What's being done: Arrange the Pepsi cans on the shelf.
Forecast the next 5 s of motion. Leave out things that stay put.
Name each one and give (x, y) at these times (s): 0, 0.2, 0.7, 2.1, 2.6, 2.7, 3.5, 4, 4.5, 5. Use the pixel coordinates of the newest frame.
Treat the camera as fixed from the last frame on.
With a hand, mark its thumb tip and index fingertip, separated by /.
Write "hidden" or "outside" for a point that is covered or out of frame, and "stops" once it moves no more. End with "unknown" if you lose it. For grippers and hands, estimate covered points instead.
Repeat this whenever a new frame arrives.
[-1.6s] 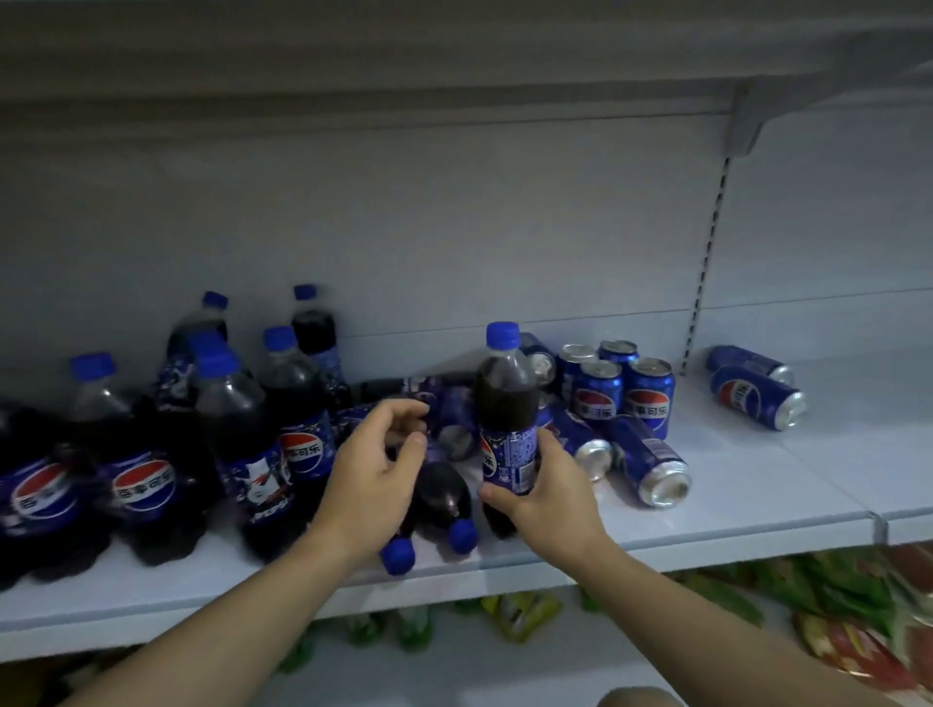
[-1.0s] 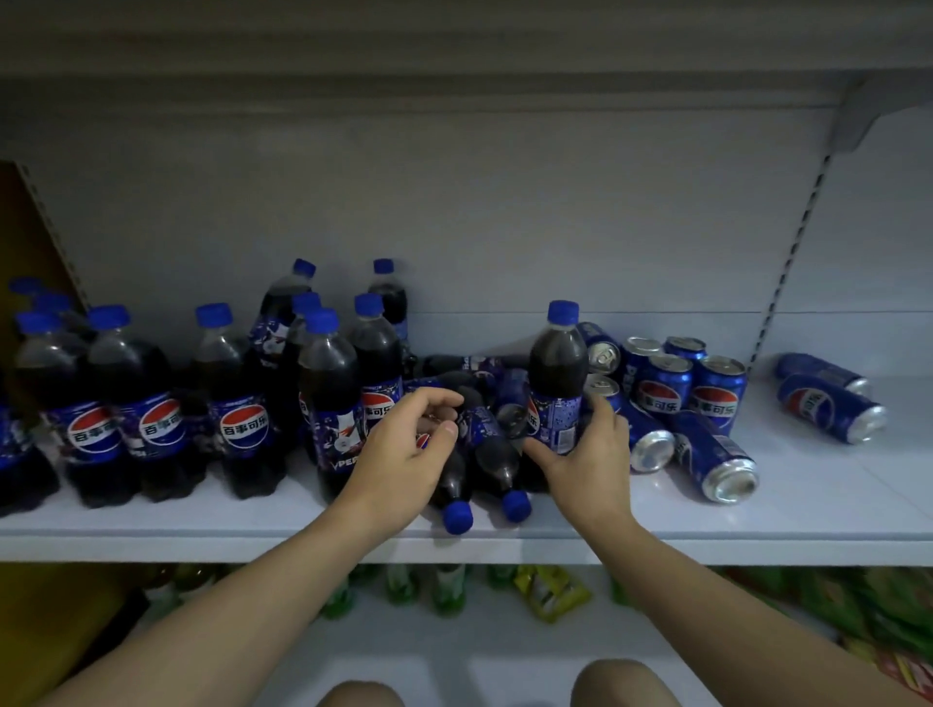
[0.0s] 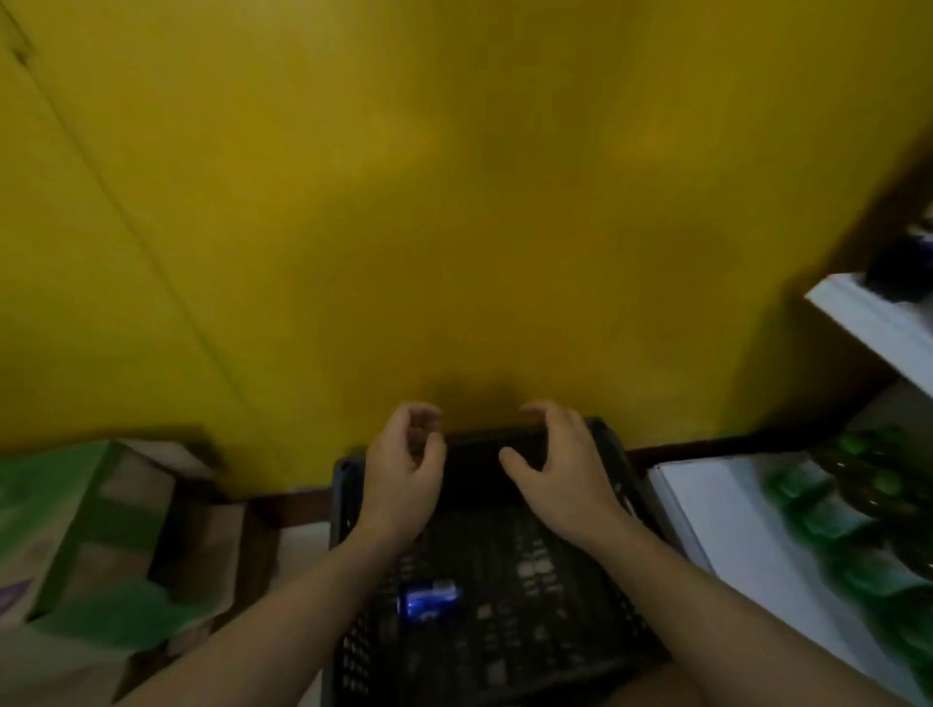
left hand: (433, 430)/(435, 423) (416, 506)/(417, 491) (436, 623)/(435, 575) unknown
right hand: (493, 444)/(512, 406) (455, 493)/(468, 462) (502, 568)/(510, 543) unknown

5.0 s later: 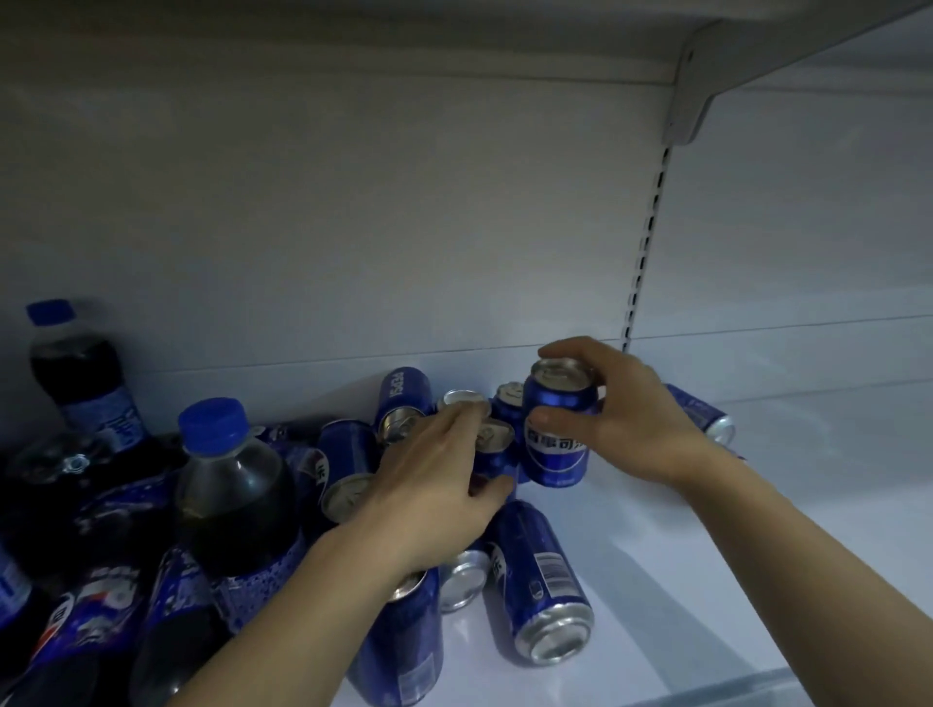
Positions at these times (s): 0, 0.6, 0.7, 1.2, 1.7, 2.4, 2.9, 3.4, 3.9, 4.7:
blue Pepsi can: (558, 423) (567, 330) (596, 298) (562, 397) (550, 398) (535, 393) stops
blue Pepsi can: (509, 413) (509, 413) (509, 413) (509, 413) (509, 413) (555, 357) (527, 344) (542, 343) (571, 410) (568, 425)
left hand: (515, 463)/(494, 385) (544, 444)/(517, 348) (538, 469)/(523, 376) (529, 477)/(525, 393) (531, 473)/(528, 389) (520, 398)/(498, 349) (532, 403)/(491, 336) (540, 405)/(512, 342) (526, 467)/(517, 392) (526, 465)/(512, 385)
right hand: (537, 413)/(543, 353) (563, 310)/(570, 249) (582, 285)/(592, 230) (546, 402)/(550, 351) (543, 401)/(541, 364) (558, 383)/(553, 315) (543, 311)/(527, 316) (559, 314)/(561, 274) (573, 410)/(570, 358) (565, 433)/(562, 365)

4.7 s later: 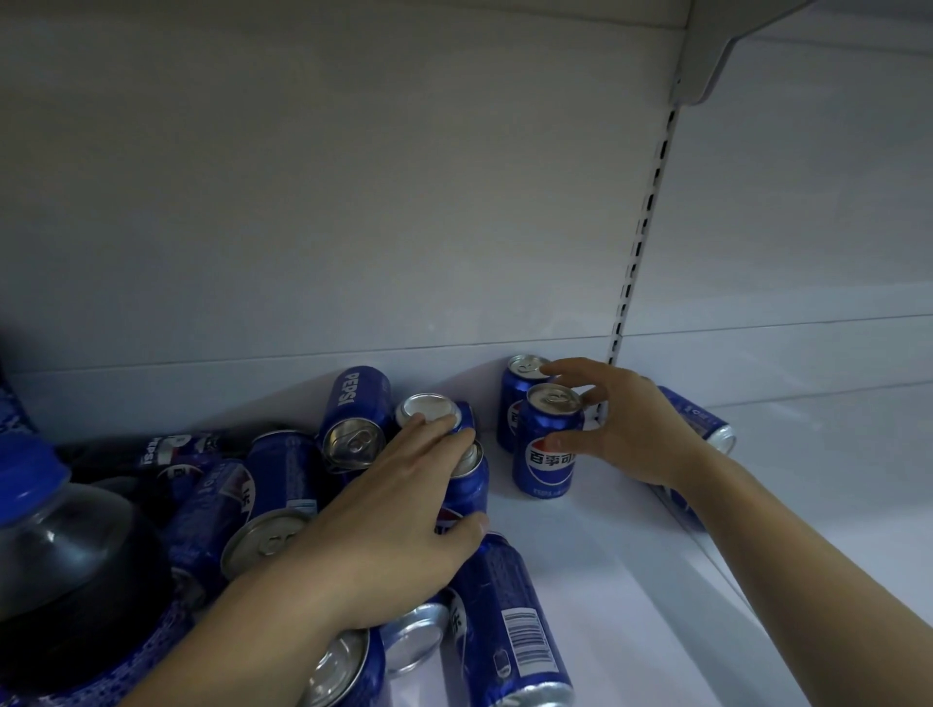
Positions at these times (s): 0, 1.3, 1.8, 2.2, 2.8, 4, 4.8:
blue Pepsi can: hidden hidden (409, 352) (427, 273) (421, 345) (470, 391) (467, 392)
left hand: (494, 496)/(480, 393) (464, 494)/(461, 400) (461, 503)/(456, 408) (458, 435)/(439, 371) (469, 366)/(427, 272) (481, 504)/(485, 410) (438, 454)/(457, 447)
right hand: (545, 447)/(543, 366) (443, 426)/(438, 407) (432, 370)/(408, 310) (461, 283)/(442, 288) (464, 300)/(428, 293) (466, 402)/(460, 349) (399, 408)/(425, 407)

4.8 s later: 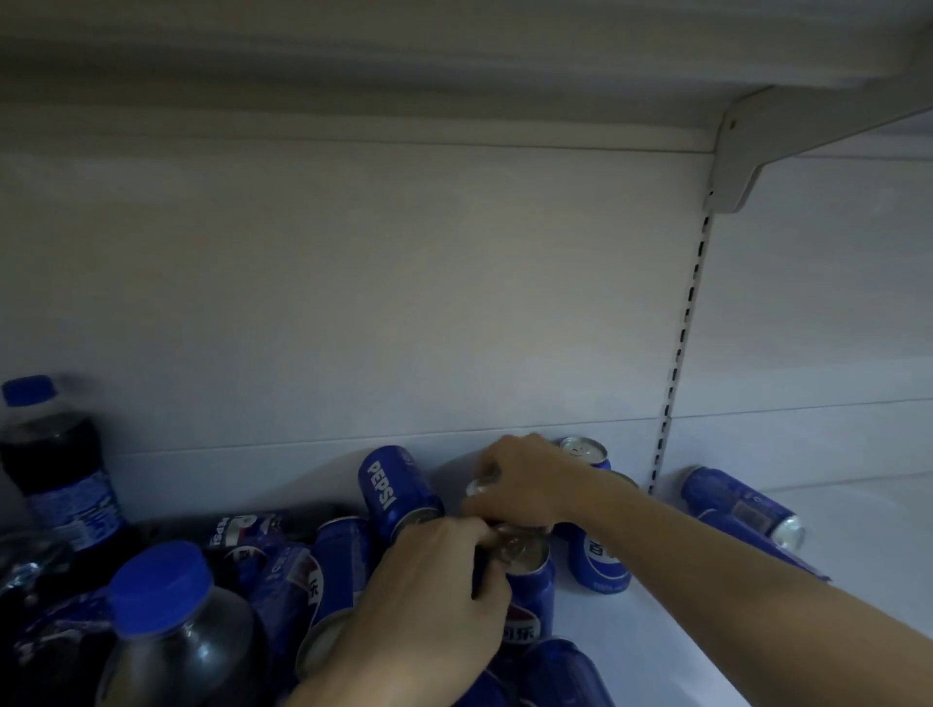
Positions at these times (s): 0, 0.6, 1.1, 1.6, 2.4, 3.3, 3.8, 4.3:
blue Pepsi can: (601, 542) (601, 542) (601, 542) (601, 542) (601, 542) (601, 542) (635, 530) (618, 535)
blue Pepsi can: (488, 507) (469, 427) (494, 402) (505, 431) (559, 482) (546, 539) stops
left hand: (508, 551)/(526, 543) (444, 391)/(442, 386) (473, 421)/(488, 396) (546, 502)/(505, 419) (536, 569)/(558, 525) (533, 564)/(554, 508) stops
right hand: (461, 496)/(483, 493) (492, 416)/(488, 412) (495, 423)/(485, 373) (505, 397)/(498, 342) (557, 475)/(539, 402) (611, 461)/(610, 437) (625, 526)/(628, 470) (606, 529)/(607, 476)

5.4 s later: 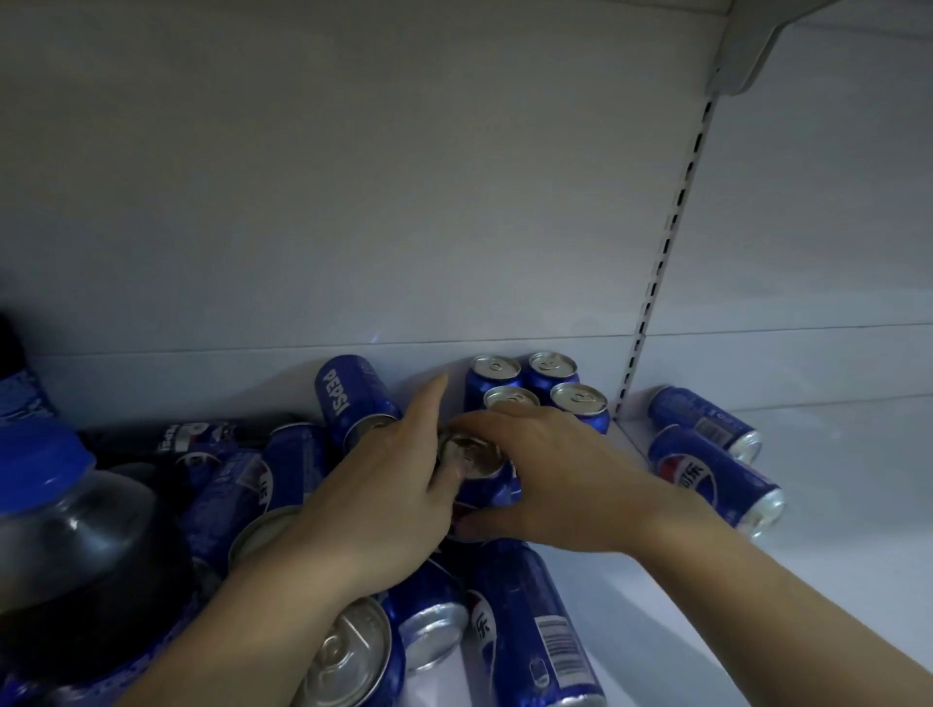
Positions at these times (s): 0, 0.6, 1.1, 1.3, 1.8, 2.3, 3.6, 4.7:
blue Pepsi can: (478, 485) (428, 386) (427, 405) (434, 413) (434, 413) (434, 413) (434, 413) hidden
blue Pepsi can: (359, 405) (359, 405) (359, 405) (359, 405) (374, 352) (436, 334) (541, 351) (446, 414)
left hand: (462, 446)/(449, 348) (400, 428)/(414, 400) (412, 427)/(416, 387) (404, 419)/(405, 400) (423, 434)/(418, 456) (384, 317)/(390, 314) (473, 536)/(467, 492) (473, 570)/(420, 515)
right hand: (456, 524)/(444, 440) (425, 396)/(428, 343) (433, 404)/(414, 366) (416, 392)/(363, 325) (387, 378)/(379, 294) (477, 311)/(461, 268) (536, 336)/(541, 258) (430, 413)/(413, 341)

